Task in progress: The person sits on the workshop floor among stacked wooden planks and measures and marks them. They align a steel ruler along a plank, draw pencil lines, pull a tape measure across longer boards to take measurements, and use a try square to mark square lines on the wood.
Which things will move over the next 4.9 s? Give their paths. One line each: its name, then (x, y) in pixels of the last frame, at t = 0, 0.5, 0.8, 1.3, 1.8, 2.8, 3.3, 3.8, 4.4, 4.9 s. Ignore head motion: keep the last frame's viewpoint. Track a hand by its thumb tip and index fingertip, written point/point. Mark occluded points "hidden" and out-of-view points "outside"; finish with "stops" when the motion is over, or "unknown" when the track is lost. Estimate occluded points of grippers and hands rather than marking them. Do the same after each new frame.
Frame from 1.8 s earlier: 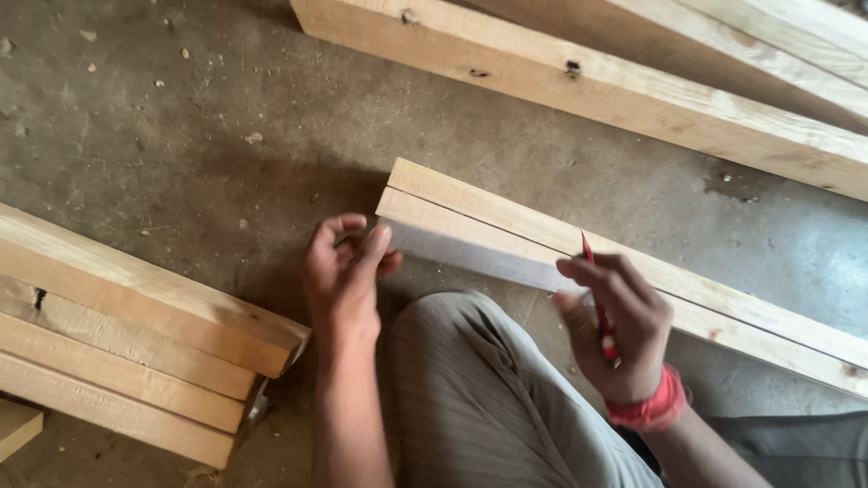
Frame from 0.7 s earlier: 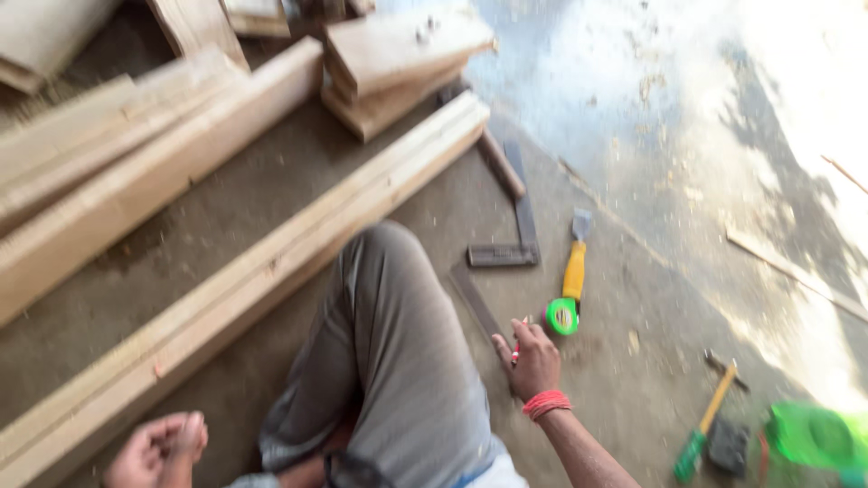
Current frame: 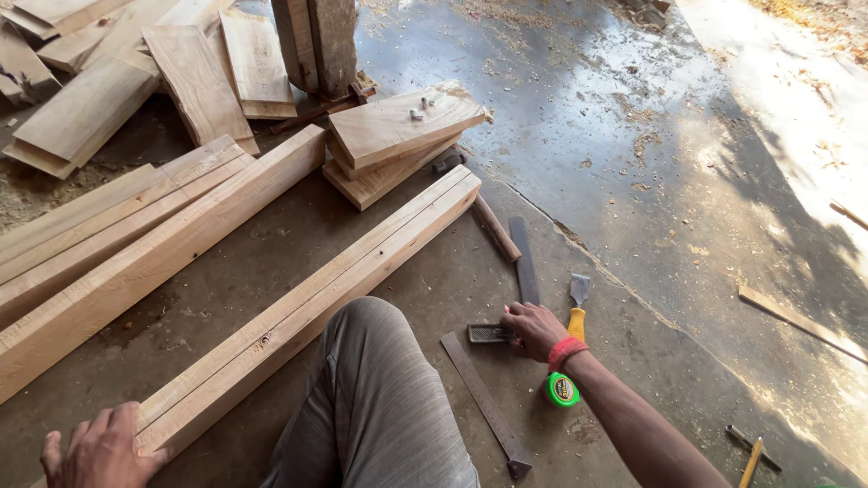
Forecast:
red pencil: hidden hidden hidden hidden outside outside outside outside (7, 412) (2, 402)
black try square: (526, 287) (496, 327) (349, 327) (137, 325) outside outside outside outside outside outside
left hand: (169, 452)/(129, 404) (186, 430)/(161, 402) (195, 403)/(164, 381) (139, 422)/(116, 414) (140, 417)/(114, 401) outside outside (71, 461)/outside (70, 458)/outside (72, 458)/outside

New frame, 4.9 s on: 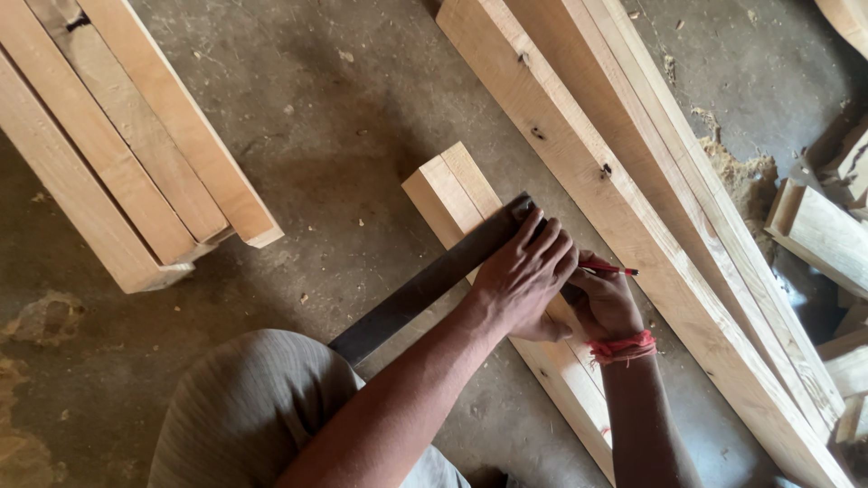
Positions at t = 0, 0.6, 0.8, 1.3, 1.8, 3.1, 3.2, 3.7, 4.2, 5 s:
red pencil: (609, 268) (610, 271) (612, 272) (544, 202) (503, 205) (539, 172) (561, 162) (517, 195) hidden hidden
black try square: (456, 263) (455, 261) (455, 262) (455, 265) (452, 267) (455, 266) (457, 264) (462, 256) (867, 323) outside
left hand: (562, 337)/(562, 239) (566, 311)/(563, 241) (569, 310)/(562, 241) (567, 307)/(563, 240) (568, 305)/(568, 242) (561, 309)/(558, 245) (564, 308)/(560, 243) (564, 307)/(565, 250) (525, 390)/(576, 341) (475, 317)/(500, 274)
right hand: (572, 269)/(561, 260) (574, 266)/(564, 258) (584, 262)/(564, 253) (556, 199)/(547, 200) (498, 205)/(501, 211) (534, 172)/(537, 178) (557, 155)/(557, 163) (531, 208)/(524, 204) (833, 382)/(826, 366) outside

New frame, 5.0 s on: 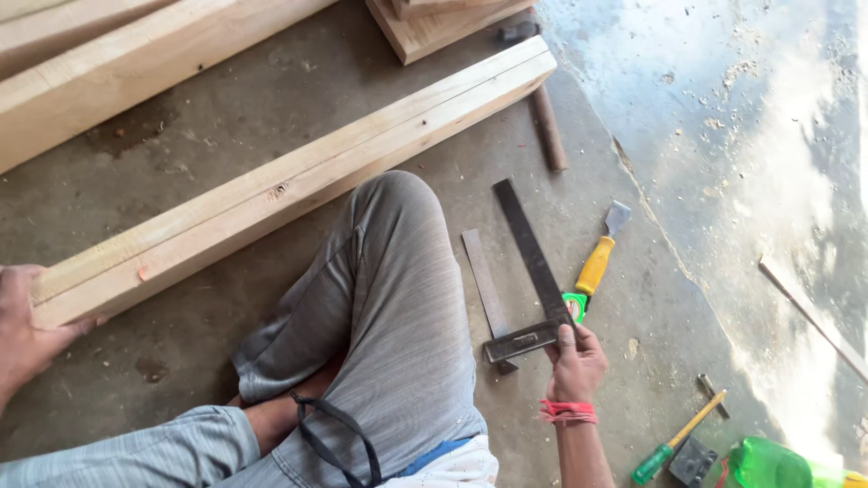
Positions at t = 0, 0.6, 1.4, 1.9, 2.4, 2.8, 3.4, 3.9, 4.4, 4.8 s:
red pencil: hidden (537, 184) hidden hidden hidden hidden hidden (472, 263) (535, 323) (486, 323)
black try square: (538, 271) (521, 252) stops
pair of long wooden planks: (231, 217) (231, 217) (206, 228) (229, 214) (88, 282) (64, 299) (64, 294) (85, 285) stops
left hand: (113, 310)/(55, 280) (131, 297)/(73, 256) (132, 309)/(66, 261) (94, 299)/(39, 251) outside outside (213, 398)/(176, 349) (229, 378)/(203, 332) (223, 376)/(202, 330) (227, 379)/(202, 339)
right hand: (567, 327)/(569, 322) (528, 202)/(527, 193) (398, 154)/(382, 95) (375, 174)/(349, 130) (253, 228)/(221, 196) (251, 229)/(229, 192) (244, 232)/(219, 192) (461, 258)/(463, 239) (519, 322)/(535, 325) (550, 304)/(572, 315)

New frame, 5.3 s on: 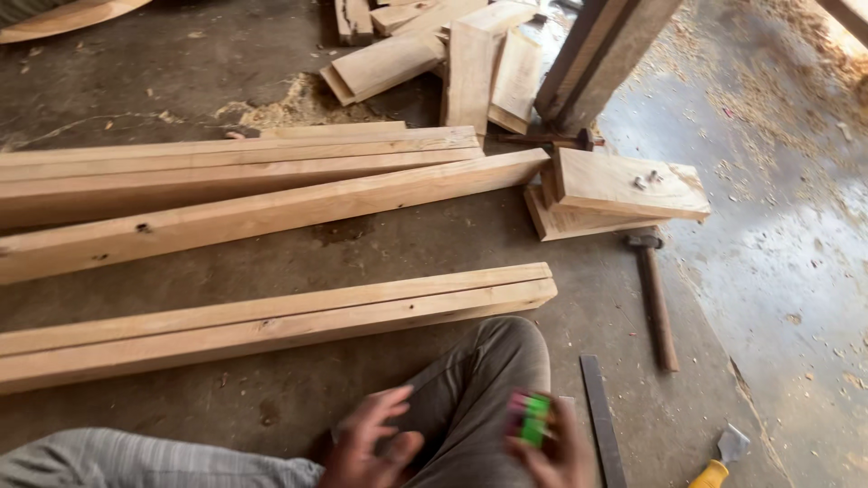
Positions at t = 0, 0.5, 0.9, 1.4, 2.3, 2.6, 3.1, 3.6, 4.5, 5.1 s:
red pencil: (472, 458) (363, 397) (396, 318) (566, 161) (505, 139) (495, 136) stops
green and pink tape measure: (530, 419) (321, 411) (345, 334) (198, 239) (138, 208) (145, 212) (142, 214) (137, 212) (116, 218) (119, 221)
left hand: (410, 436)/(402, 390) (339, 416)/(337, 373) (376, 348)/(368, 313) (219, 256)/(218, 261) (192, 231)/(175, 234) (189, 236)/(172, 237) (184, 244)/(171, 242) (181, 244)/(169, 240) (159, 221)/(148, 217) (154, 220)/(146, 222)
right hand: (513, 441)/(537, 392) (336, 434)/(332, 402) (374, 339)/(372, 333) (543, 163)/(539, 165) (477, 148)/(479, 152) stops

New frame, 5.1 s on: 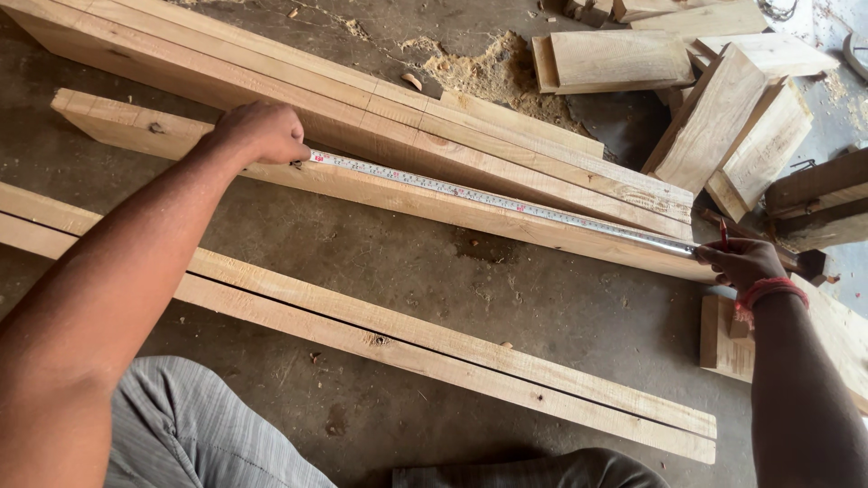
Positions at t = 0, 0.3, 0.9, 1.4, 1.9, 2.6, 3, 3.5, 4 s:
green and pink tape measure: (274, 153) (283, 161) (352, 178) (386, 203) (388, 202) (405, 194) (404, 195) (403, 194) (384, 207)
left hand: (304, 158)/(296, 156) (335, 169)/(298, 164) (392, 176)/(381, 167) (425, 191)/(403, 182) (430, 186)/(413, 178) (417, 171)/(416, 182) (421, 174)/(416, 183) (417, 172)/(416, 184) (424, 179)/(420, 181)

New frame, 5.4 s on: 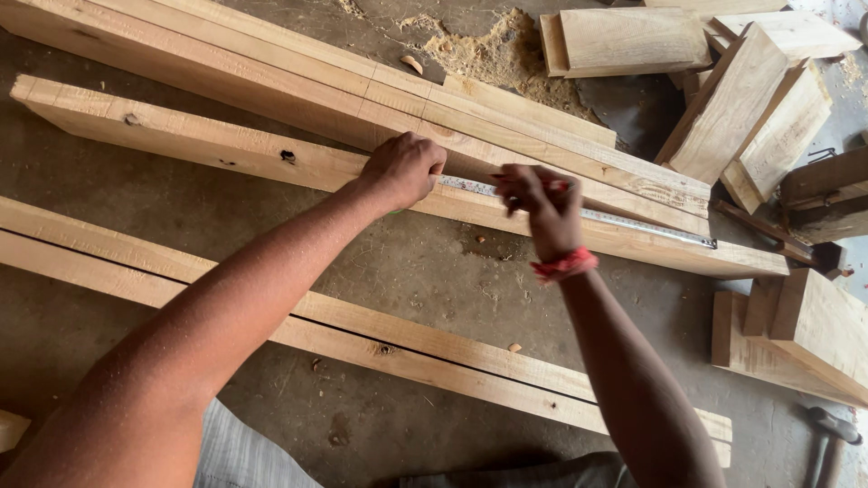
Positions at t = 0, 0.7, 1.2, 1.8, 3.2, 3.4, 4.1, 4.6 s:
red pencil: (532, 182) (484, 191) (483, 193) (482, 192) (511, 192) (590, 246) (654, 370) (696, 453)
green and pink tape measure: (407, 184) (407, 185) (405, 185) (406, 184) (408, 184) (408, 182) (274, 328) (241, 337)
left hand: (424, 171)/(425, 177) (431, 172)/(429, 177) (432, 173)/(428, 177) (431, 173)/(428, 176) (427, 168)/(427, 174) (426, 159)/(423, 172) (334, 312)/(336, 296) (314, 319)/(315, 309)
right hand: (520, 170)/(504, 174) (459, 190)/(459, 189) (458, 189)/(458, 188) (459, 188)/(458, 188) (486, 178)/(480, 181) (578, 229)/(564, 224) (814, 456)/(818, 441) (695, 450)/(700, 433)

